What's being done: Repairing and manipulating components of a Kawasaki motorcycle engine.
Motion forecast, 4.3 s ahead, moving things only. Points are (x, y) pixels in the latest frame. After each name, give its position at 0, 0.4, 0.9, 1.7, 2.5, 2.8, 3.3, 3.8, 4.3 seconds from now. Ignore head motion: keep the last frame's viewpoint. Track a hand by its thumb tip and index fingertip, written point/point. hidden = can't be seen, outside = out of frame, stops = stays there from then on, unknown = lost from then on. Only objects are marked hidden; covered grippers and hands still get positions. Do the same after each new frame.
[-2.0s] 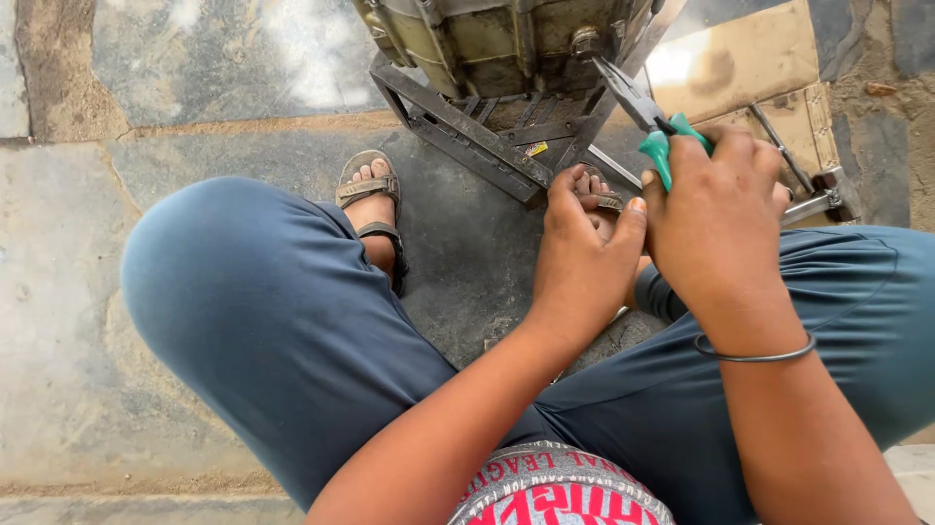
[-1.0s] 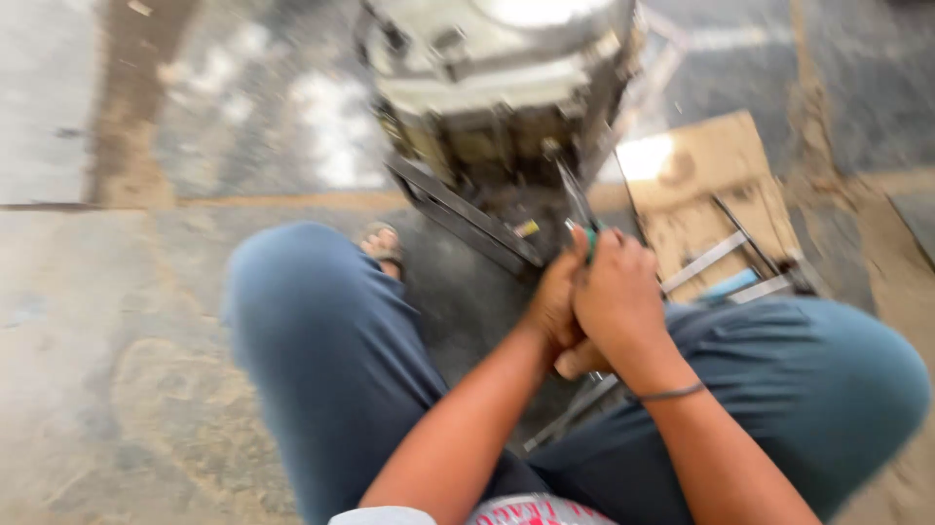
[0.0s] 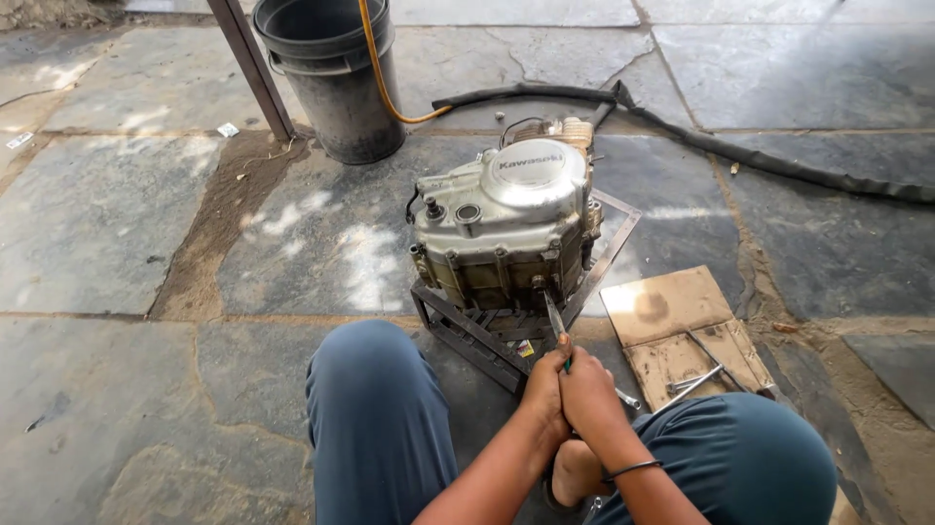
left hand: (562, 333)/(583, 355) (563, 333)/(584, 356) (539, 360)/(578, 373) (550, 363)/(581, 370) (552, 357)/(576, 368) (548, 350)/(576, 364) (531, 351)/(555, 366) (534, 348)/(551, 356) (546, 340)/(566, 361)
right hand: (562, 364)/(568, 354) (559, 363)/(565, 356) (555, 363)/(575, 361) (542, 357)/(577, 328) (542, 355)/(560, 339) (542, 348)/(549, 339) (529, 343)/(531, 337) (533, 341)/(533, 342) (543, 329)/(540, 330)

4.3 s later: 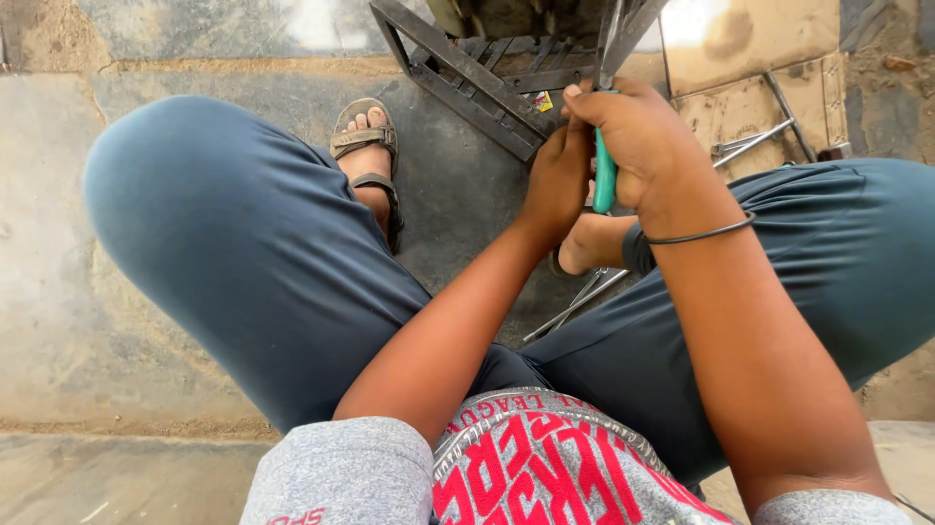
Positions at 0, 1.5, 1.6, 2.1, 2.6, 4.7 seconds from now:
green-handled long-nose pliers: (605, 99) (582, 80) (578, 82) (634, 101) (879, 265) hidden
left hand: (574, 110)/(600, 140) (614, 160)/(583, 134) (619, 157)/(579, 129) (654, 189)/(621, 167) (661, 241)/(611, 178) (549, 273)/(504, 206)
right hand: (572, 91)/(567, 93) (564, 47)/(540, 73) (565, 44)/(535, 70) (626, 70)/(605, 88) (885, 239)/(863, 242) (695, 219)/(704, 220)

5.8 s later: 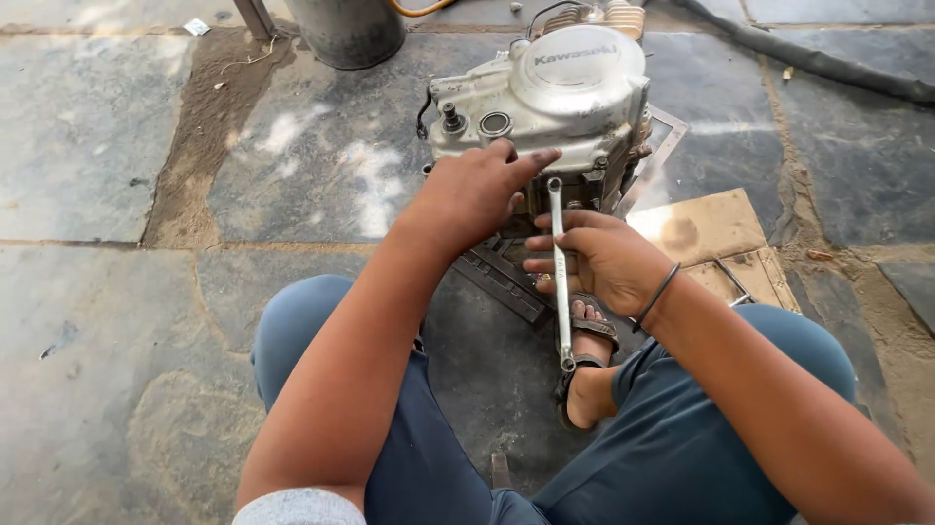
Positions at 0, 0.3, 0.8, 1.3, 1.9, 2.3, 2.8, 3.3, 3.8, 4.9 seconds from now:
silver double-ended ring spanner: (561, 274) (533, 253) (627, 198) (607, 158) (558, 245) (549, 252) (567, 235) (556, 231) (639, 178) (531, 232)
left hand: (511, 196)/(548, 148) (486, 194)/(529, 159) (494, 195)/(527, 164) (553, 189)/(552, 136) (498, 173)/(536, 143) (512, 189)/(530, 172) (512, 182)/(532, 176) (503, 191)/(527, 162) (501, 206)/(532, 157) (504, 210)/(516, 190)
right hand: (560, 229)/(542, 224) (532, 209)/(517, 205) (627, 162)/(593, 163) (600, 175)/(594, 154) (546, 191)/(532, 216) (540, 206)/(524, 222) (567, 204)/(545, 184) (516, 224)/(533, 214) (611, 156)/(600, 162) (523, 210)/(515, 207)

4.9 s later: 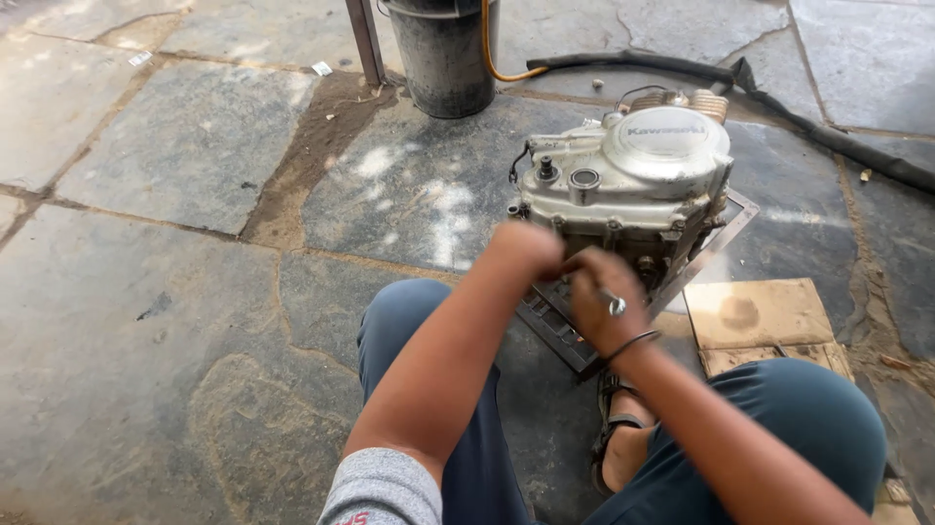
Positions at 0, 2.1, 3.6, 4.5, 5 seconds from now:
silver double-ended ring spanner: (596, 289) (669, 301) (646, 291) (628, 310) (678, 269)
right hand: (592, 267)/(584, 264) (679, 320)/(670, 315) (664, 321)/(654, 295) (634, 342)/(615, 337) (747, 288)/(697, 299)

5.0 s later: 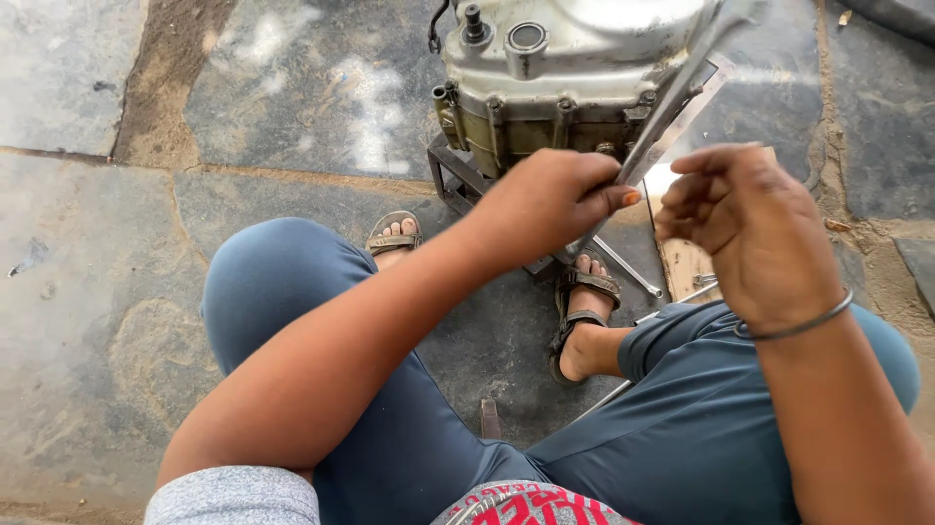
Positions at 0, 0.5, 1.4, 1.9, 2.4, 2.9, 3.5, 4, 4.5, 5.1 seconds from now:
silver double-ended ring spanner: (650, 134) (590, 192) (601, 211) (635, 172) (642, 166) (634, 177) (567, 199) (548, 198) (547, 188) (428, 135)
left hand: (629, 199)/(616, 192) (607, 217)/(615, 218) (528, 104)/(531, 99) (514, 95)/(540, 75) (520, 113)/(556, 76) (526, 111)/(551, 95) (515, 117)/(565, 89) (507, 132)/(557, 87) (524, 104)/(501, 113) (472, 102)/(453, 124)
right hand: (743, 153)/(674, 174) (606, 202)/(590, 200) (617, 213)/(606, 199) (642, 193)/(643, 171) (649, 192)/(646, 161) (644, 208)/(638, 173) (561, 225)/(552, 230) (531, 212)/(523, 245) (531, 206)/(518, 237) (390, 167)/(378, 190)

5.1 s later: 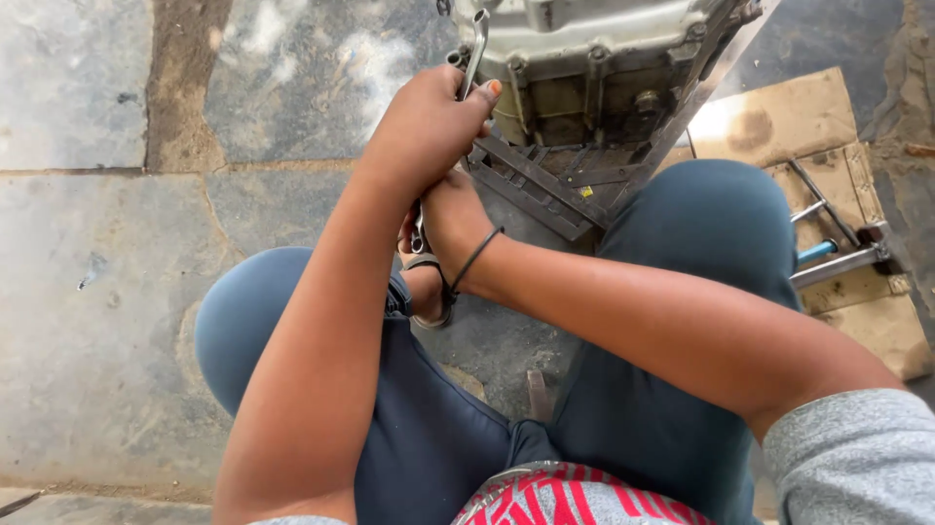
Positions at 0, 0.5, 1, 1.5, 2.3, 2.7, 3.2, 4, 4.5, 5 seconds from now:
silver double-ended ring spanner: (450, 131) (525, 173) (518, 169) (519, 166) (524, 166) (546, 175) (663, 149) (582, 171) (655, 168) (661, 152)
left hand: (493, 89)/(475, 115) (557, 134)/(536, 104) (547, 132)/(561, 54) (546, 128)/(573, 63) (559, 93)/(557, 125) (567, 81)/(538, 69) (541, 86)/(539, 74) (543, 80)/(551, 49) (514, 85)/(551, 35) (515, 95)/(560, 51)
right hand: (414, 171)/(405, 196) (488, 205)/(475, 208) (490, 213)/(478, 226) (481, 219)/(477, 226) (526, 187)/(508, 203) (520, 188)/(520, 217) (665, 184)/(665, 182) (583, 193)/(552, 189) (673, 220)/(659, 151) (693, 201)/(655, 127)

